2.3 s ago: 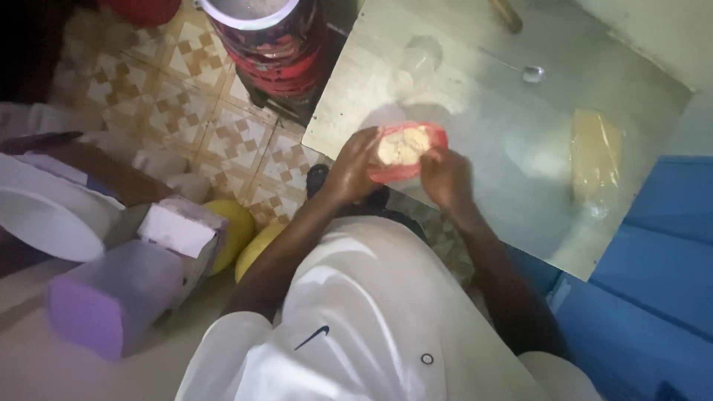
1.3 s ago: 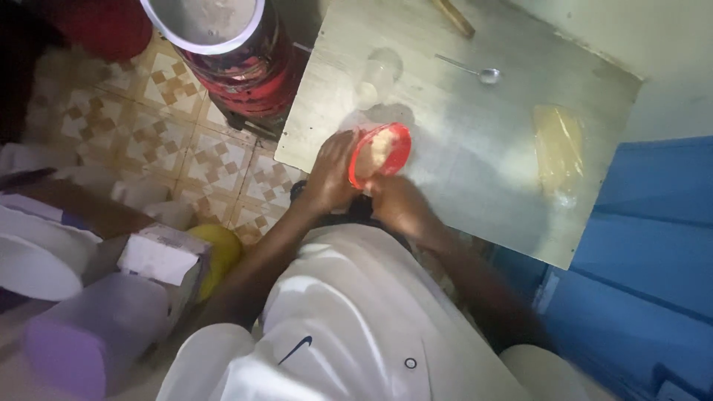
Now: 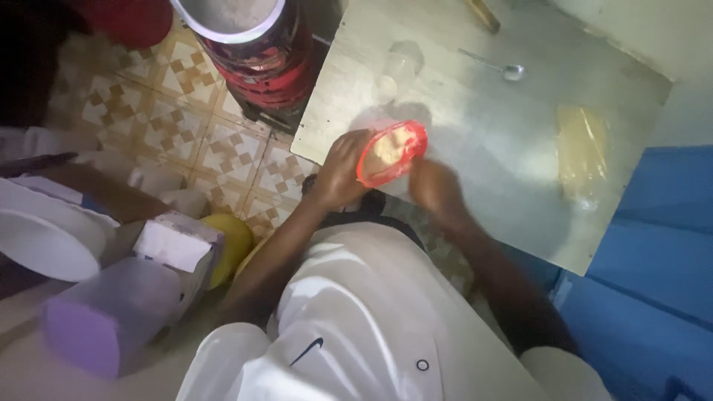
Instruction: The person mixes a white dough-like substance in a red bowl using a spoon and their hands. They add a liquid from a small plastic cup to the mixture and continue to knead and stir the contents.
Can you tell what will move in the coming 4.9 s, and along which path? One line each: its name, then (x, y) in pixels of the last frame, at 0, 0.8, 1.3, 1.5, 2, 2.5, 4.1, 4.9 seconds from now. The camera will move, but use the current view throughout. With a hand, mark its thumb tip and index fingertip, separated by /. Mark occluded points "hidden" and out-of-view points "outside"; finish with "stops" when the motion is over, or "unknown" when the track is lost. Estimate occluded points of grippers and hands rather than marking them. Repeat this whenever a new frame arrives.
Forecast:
metal spoon: (410, 159) (393, 164) (386, 175) (424, 160) (416, 153) (418, 153) (410, 181) (369, 166)
left hand: (382, 175)/(375, 136) (379, 181)/(377, 138) (383, 179)/(387, 146) (380, 181)/(379, 142) (387, 186)/(380, 147) (380, 183)/(374, 145) (386, 186)/(383, 140) (374, 177)/(369, 129)
right hand: (415, 171)/(418, 179) (395, 166)/(397, 172) (393, 182)/(393, 185) (442, 165)/(441, 169) (421, 154)/(419, 167) (429, 160)/(427, 159) (421, 187)/(419, 190) (377, 166)/(376, 171)

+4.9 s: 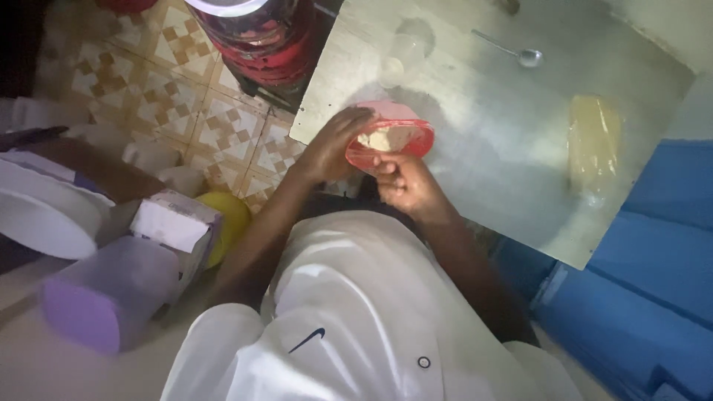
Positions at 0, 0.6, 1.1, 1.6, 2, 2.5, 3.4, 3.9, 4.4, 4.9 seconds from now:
red oval plastic bowl: (389, 138) (382, 139) (384, 144) (377, 141) (383, 137) (395, 117) (392, 135) (392, 135) (381, 132) (376, 129)
metal spoon: (373, 154) (392, 148) (378, 140) (393, 159) (400, 145) (385, 145) (405, 156) (402, 161) (383, 161) (428, 140)
clear plastic cup: (408, 48) (408, 48) (408, 48) (408, 48) (408, 48) (408, 48) (388, 4) (413, 18) stops
left hand: (378, 166)/(375, 115) (364, 167)/(350, 101) (368, 174)/(363, 104) (361, 170)/(352, 99) (372, 166)/(357, 112) (377, 163)/(370, 117) (402, 33)/outside (381, 65)/(366, 17) (362, 169)/(362, 151) (366, 173)/(358, 118)
right hand: (382, 154)/(380, 159) (397, 151)/(395, 154) (383, 148)/(381, 156) (407, 159)/(416, 168) (410, 155)/(408, 163) (402, 155)/(398, 161) (415, 173)/(414, 182) (411, 182)/(409, 188) (384, 179)/(389, 188) (436, 172)/(437, 172)

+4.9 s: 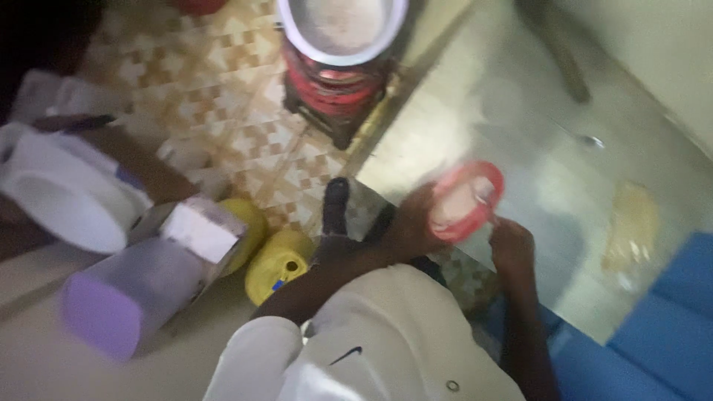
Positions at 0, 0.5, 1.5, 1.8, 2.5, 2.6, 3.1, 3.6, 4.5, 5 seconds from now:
red oval plastic bowl: (465, 202) (477, 197) (478, 176) (478, 171) (482, 192) (485, 187) (488, 206) (497, 211) (482, 202) (481, 201)
metal spoon: (486, 205) (484, 188) (463, 214) (460, 203) (512, 184) (503, 187) (477, 221) (474, 233) (479, 224) (504, 207)
left hand: (451, 242)/(450, 189) (472, 232)/(442, 184) (467, 220)/(437, 163) (469, 216)/(435, 165) (463, 226)/(463, 180) (463, 218)/(456, 175) (478, 236)/(478, 195) (487, 240)/(491, 201) (469, 232)/(487, 193) (459, 229)/(482, 196)
right hand: (489, 236)/(489, 236) (498, 203)/(492, 201) (467, 227)/(470, 235) (473, 219)/(466, 225) (522, 211)/(521, 212) (515, 211)/(513, 214) (492, 225)/(485, 236) (483, 236)/(479, 235) (491, 234)/(485, 238) (510, 226)/(506, 230)

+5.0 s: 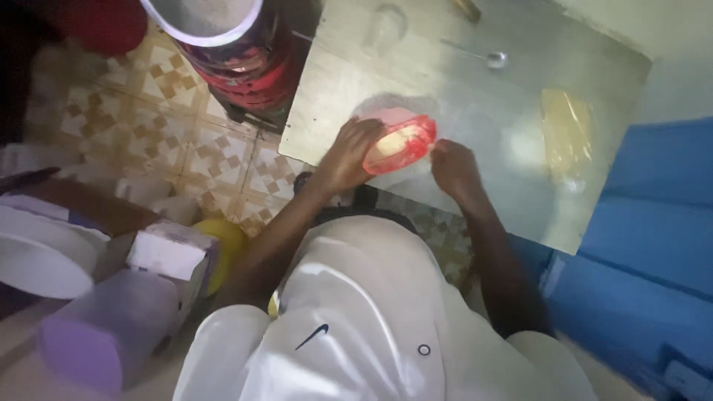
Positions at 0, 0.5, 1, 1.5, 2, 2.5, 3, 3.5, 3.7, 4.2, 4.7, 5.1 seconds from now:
red oval plastic bowl: (399, 143) (400, 144) (399, 144) (399, 145) (404, 146) (408, 143) (408, 143) (408, 143) (408, 143) (399, 143) (412, 134) (431, 143)
metal spoon: (421, 143) (420, 158) (407, 154) (391, 165) (425, 146) (423, 161) (426, 170) (416, 161) (414, 159) (386, 159) (413, 156) (426, 161)
clear plastic cup: (384, 29) (384, 29) (384, 29) (384, 29) (384, 29) (384, 29) outside outside stops
left hand: (380, 173)/(386, 134) (386, 175)/(393, 132) (386, 168)/(391, 127) (391, 169)/(394, 132) (391, 169)/(393, 130) (375, 109)/(343, 52) (399, 6)/outside (358, 126)/(351, 103) (379, 187)/(358, 139) (384, 171)/(371, 128) (405, 158)/(387, 108) (424, 163)/(418, 127)
right hand: (431, 158)/(431, 165) (430, 156)/(423, 158) (414, 167)/(409, 177) (397, 169)/(393, 176) (423, 162)/(422, 154) (436, 165)/(442, 162) (447, 188)/(448, 181) (422, 174)/(425, 166) (424, 177)/(422, 169) (391, 158)/(390, 160) (427, 161)/(427, 173) (434, 160)/(433, 171)

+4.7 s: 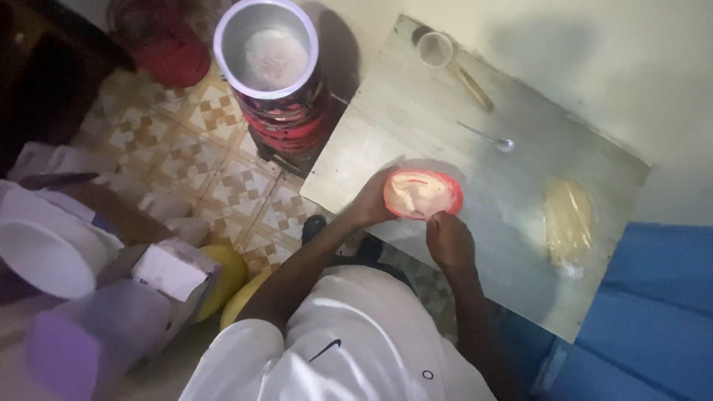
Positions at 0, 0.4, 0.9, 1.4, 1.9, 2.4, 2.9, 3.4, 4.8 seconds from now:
red oval plastic bowl: (423, 194) (440, 205) (427, 208) (419, 211) (416, 211) (418, 206) (423, 209) (415, 204) (403, 218)
metal spoon: (421, 213) (433, 220) (405, 229) (430, 217) (427, 226) (442, 211) (438, 220) (420, 207) (416, 215)
left hand: (414, 213)/(404, 168) (430, 220)/(429, 188) (431, 230)/(429, 204) (406, 229)/(406, 206) (411, 232)/(411, 198) (415, 227)/(411, 202) (413, 234)/(415, 201) (395, 228)/(403, 188) (382, 235)/(403, 196)
right hand: (434, 220)/(432, 231) (441, 221)/(439, 230) (422, 234)/(419, 238) (436, 217)/(431, 230) (435, 229)/(437, 239) (442, 218)/(440, 231) (438, 229)/(437, 236) (433, 222)/(433, 228) (436, 227)/(441, 232)

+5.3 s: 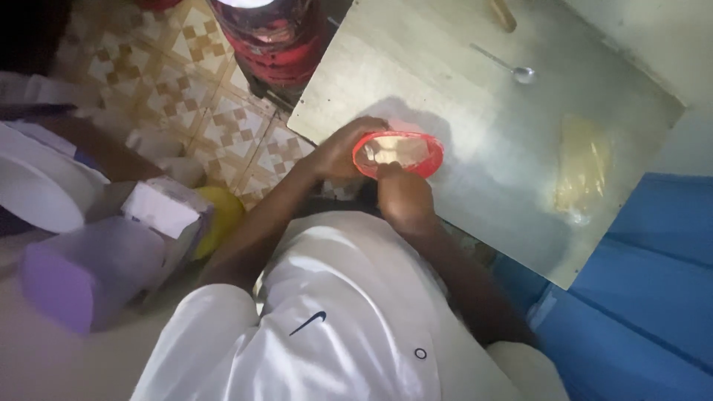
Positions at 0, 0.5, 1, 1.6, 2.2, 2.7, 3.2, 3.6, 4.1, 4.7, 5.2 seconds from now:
red oval plastic bowl: (398, 154) (398, 154) (398, 152) (421, 143) (419, 141) (421, 138) (423, 141) (423, 141) (423, 143) (415, 141) (411, 134)
metal spoon: (377, 159) (389, 158) (395, 161) (410, 164) (432, 155) (433, 156) (430, 164) (441, 156) (431, 158) (429, 151) (436, 148)
left hand: (382, 177)/(385, 129) (393, 176)/(394, 130) (386, 173)/(390, 132) (414, 165)/(419, 127) (404, 168)/(413, 121) (403, 164)/(420, 116) (404, 165)/(416, 120) (410, 162)/(422, 118) (413, 161)/(419, 121) (407, 159)/(413, 123) (402, 158)/(407, 119)
right hand: (390, 178)/(388, 180) (400, 180)/(402, 184) (406, 176)/(406, 181) (406, 187)/(416, 195) (442, 166)/(436, 171) (439, 167)/(435, 175) (447, 169)/(442, 177) (450, 167)/(446, 177) (436, 168)/(433, 177) (440, 162)/(432, 168) (450, 167)/(451, 172)

